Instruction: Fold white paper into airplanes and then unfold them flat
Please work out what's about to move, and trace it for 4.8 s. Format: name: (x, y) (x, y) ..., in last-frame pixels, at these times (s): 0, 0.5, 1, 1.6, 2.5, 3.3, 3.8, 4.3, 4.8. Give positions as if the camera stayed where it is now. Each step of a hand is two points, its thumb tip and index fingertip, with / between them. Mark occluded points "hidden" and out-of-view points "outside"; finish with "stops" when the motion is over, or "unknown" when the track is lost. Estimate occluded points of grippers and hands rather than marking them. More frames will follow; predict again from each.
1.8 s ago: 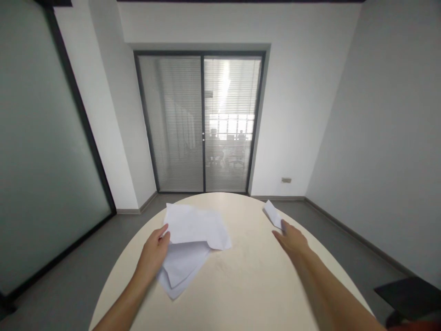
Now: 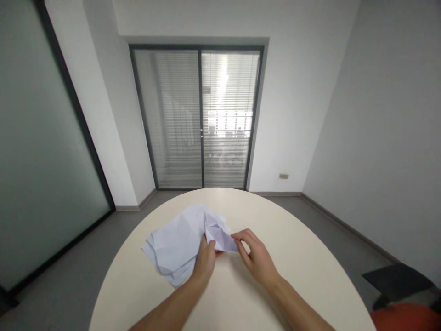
white paper airplane sheet: (219, 234) (223, 232) (240, 267) (238, 274) (236, 249) (236, 237) (236, 232) (232, 234) (213, 221)
left hand: (217, 239)/(215, 228) (215, 241)/(203, 222) (225, 238)/(229, 239) (225, 236)/(223, 234) (204, 221)/(204, 225) (202, 220)/(199, 220) (212, 229)/(214, 235) (198, 218)/(197, 228) (181, 219)/(180, 212)
right hand: (238, 242)/(230, 238) (248, 233)/(241, 233) (237, 239)/(233, 241) (233, 241)/(234, 255) (253, 226)/(253, 234) (261, 220)/(259, 224) (263, 219)/(260, 220) (263, 218)/(263, 221) (240, 209)/(240, 208)

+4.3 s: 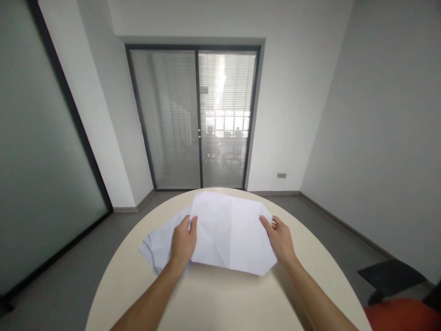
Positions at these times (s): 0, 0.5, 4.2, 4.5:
white paper airplane sheet: (230, 233) (212, 220) (192, 246) (192, 246)
left hand: (196, 218)/(195, 227) (179, 218)/(178, 212) unknown
right hand: (262, 217)/(261, 220) (238, 208)/(239, 207) (204, 243)/(203, 227) (190, 279)/(183, 241)

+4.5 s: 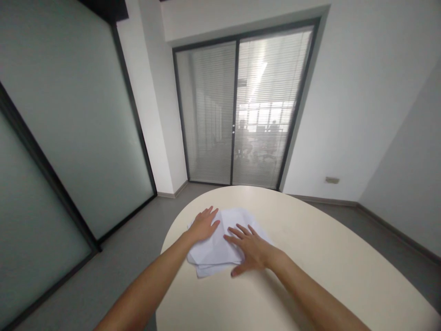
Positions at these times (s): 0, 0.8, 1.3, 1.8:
left hand: (219, 221)/(218, 210) (234, 216)/(230, 211) (229, 232)/(223, 220) (236, 268)/(235, 240)
right hand: (235, 270)/(226, 234) (246, 258)/(234, 239) (241, 262)/(231, 243) (242, 220)/(244, 212)

